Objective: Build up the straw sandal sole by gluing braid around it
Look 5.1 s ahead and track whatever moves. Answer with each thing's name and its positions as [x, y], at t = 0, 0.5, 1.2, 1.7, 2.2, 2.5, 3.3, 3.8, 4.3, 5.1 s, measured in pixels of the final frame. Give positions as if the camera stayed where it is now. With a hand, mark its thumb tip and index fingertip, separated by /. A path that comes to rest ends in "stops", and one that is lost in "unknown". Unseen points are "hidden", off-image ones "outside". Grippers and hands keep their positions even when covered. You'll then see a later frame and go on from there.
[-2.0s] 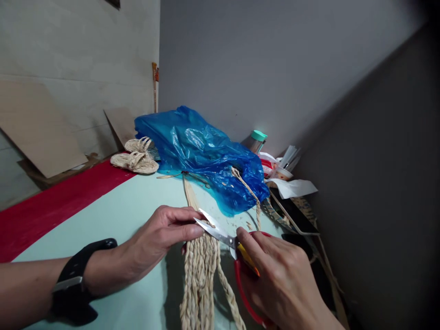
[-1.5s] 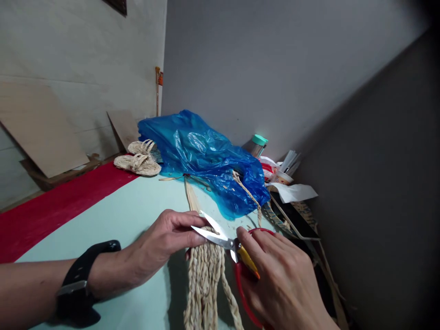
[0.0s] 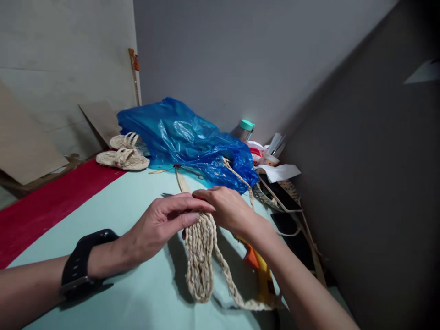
red-handled scissors: [169, 195] [200, 201] stops
woven straw sandal sole: [199, 255] [197, 225] [204, 239] [202, 234] [205, 233] [201, 237] [204, 246] [203, 253] [203, 271] [207, 282]
long straw braid: [237, 295] [237, 295] [223, 239] [262, 228] [269, 230] [274, 231] [237, 252] [231, 261] [224, 234] [210, 227]
left hand: [202, 213]/[214, 212] [191, 190]/[197, 185] [201, 212]/[198, 203] [202, 213]/[197, 206] [201, 201]/[203, 199] [205, 242]/[217, 223] [204, 228]/[206, 228] [204, 233]/[205, 235] [206, 249]/[209, 255] [205, 262]/[223, 257]
right hand: [202, 206]/[197, 208] [233, 224]/[221, 215] [227, 239]/[215, 236] [203, 252]/[213, 246] [213, 250]/[216, 241] [212, 251]/[210, 239] [238, 246]/[231, 249] [243, 267]/[241, 275] [241, 226]/[226, 222] [217, 222]/[205, 221]

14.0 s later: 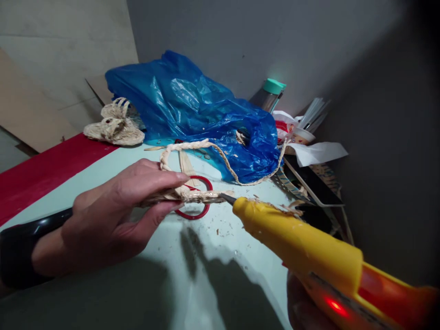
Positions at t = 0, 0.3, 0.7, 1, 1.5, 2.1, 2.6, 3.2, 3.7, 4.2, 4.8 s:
woven straw sandal sole: [186, 196] [187, 200] [188, 197] [200, 221] [222, 292] [217, 280] [217, 279] [214, 263] [217, 255] stops
yellow hot glue gun: hidden [360, 231] [309, 263] [271, 272] outside stops
long straw braid: [201, 145] [201, 145] [201, 145] [201, 145] [201, 145] [243, 255] [240, 253] [285, 227] [284, 229] [265, 255] [253, 252]
left hand: [172, 196]/[190, 180] [178, 194]/[185, 163] [179, 184]/[177, 172] [200, 197]/[200, 187] [221, 258]/[222, 249] [214, 247]/[223, 245] [213, 244]/[222, 251] [219, 235]/[224, 238] [209, 282]/[228, 235] [202, 250]/[224, 232] [203, 250]/[221, 236]

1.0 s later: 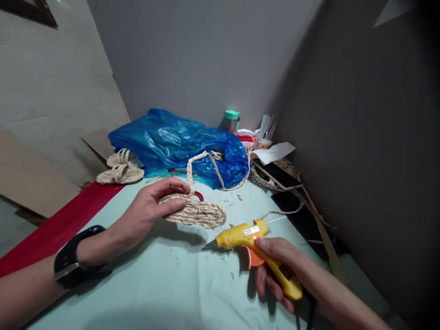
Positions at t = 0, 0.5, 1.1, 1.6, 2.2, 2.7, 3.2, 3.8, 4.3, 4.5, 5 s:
woven straw sandal sole: [192, 213] [214, 252] [212, 249] [212, 251] [210, 242] [211, 239] [213, 236] stops
yellow hot glue gun: [254, 244] [275, 307] stops
long straw braid: [204, 154] [204, 154] [227, 230] [226, 231] [252, 207] [252, 209] [240, 226] [232, 226] [230, 223] [245, 199] [247, 199]
left hand: [189, 198]/[188, 193] [210, 232]/[211, 228] [206, 230]/[213, 229] [206, 230]/[213, 233] [209, 223]/[213, 225] [209, 258]/[216, 223] [201, 238]/[212, 221] [201, 238]/[211, 225] [201, 235]/[209, 222] [203, 237]/[209, 221] [205, 240]/[210, 224]
right hand: [250, 234]/[253, 285] [246, 211]/[224, 195] [234, 231]/[226, 239] [235, 244]/[222, 249] [217, 267]/[224, 248] [222, 249]/[219, 235] [227, 245]/[225, 217] [245, 231]/[230, 234] [225, 251]/[223, 228] [221, 250]/[220, 230] [221, 248]/[221, 231]

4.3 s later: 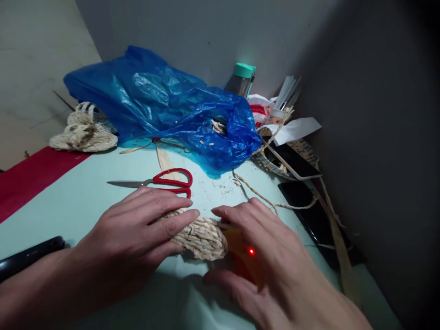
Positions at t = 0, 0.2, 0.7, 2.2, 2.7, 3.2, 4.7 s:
woven straw sandal sole: [196, 237] [196, 238] [198, 238] [183, 249] [168, 275] [173, 284] [164, 246]
long straw braid: [225, 225] [252, 191] [255, 192] [245, 213] stops
left hand: [182, 235]/[195, 217] [184, 237]/[196, 217] [186, 242]/[195, 220] [176, 244]/[200, 209] unknown
right hand: [213, 266]/[213, 233] [207, 264]/[209, 233] [208, 259]/[210, 235] [198, 263]/[195, 251] [178, 280]/[179, 282] [174, 291]/[177, 280] [201, 266]/[202, 245]

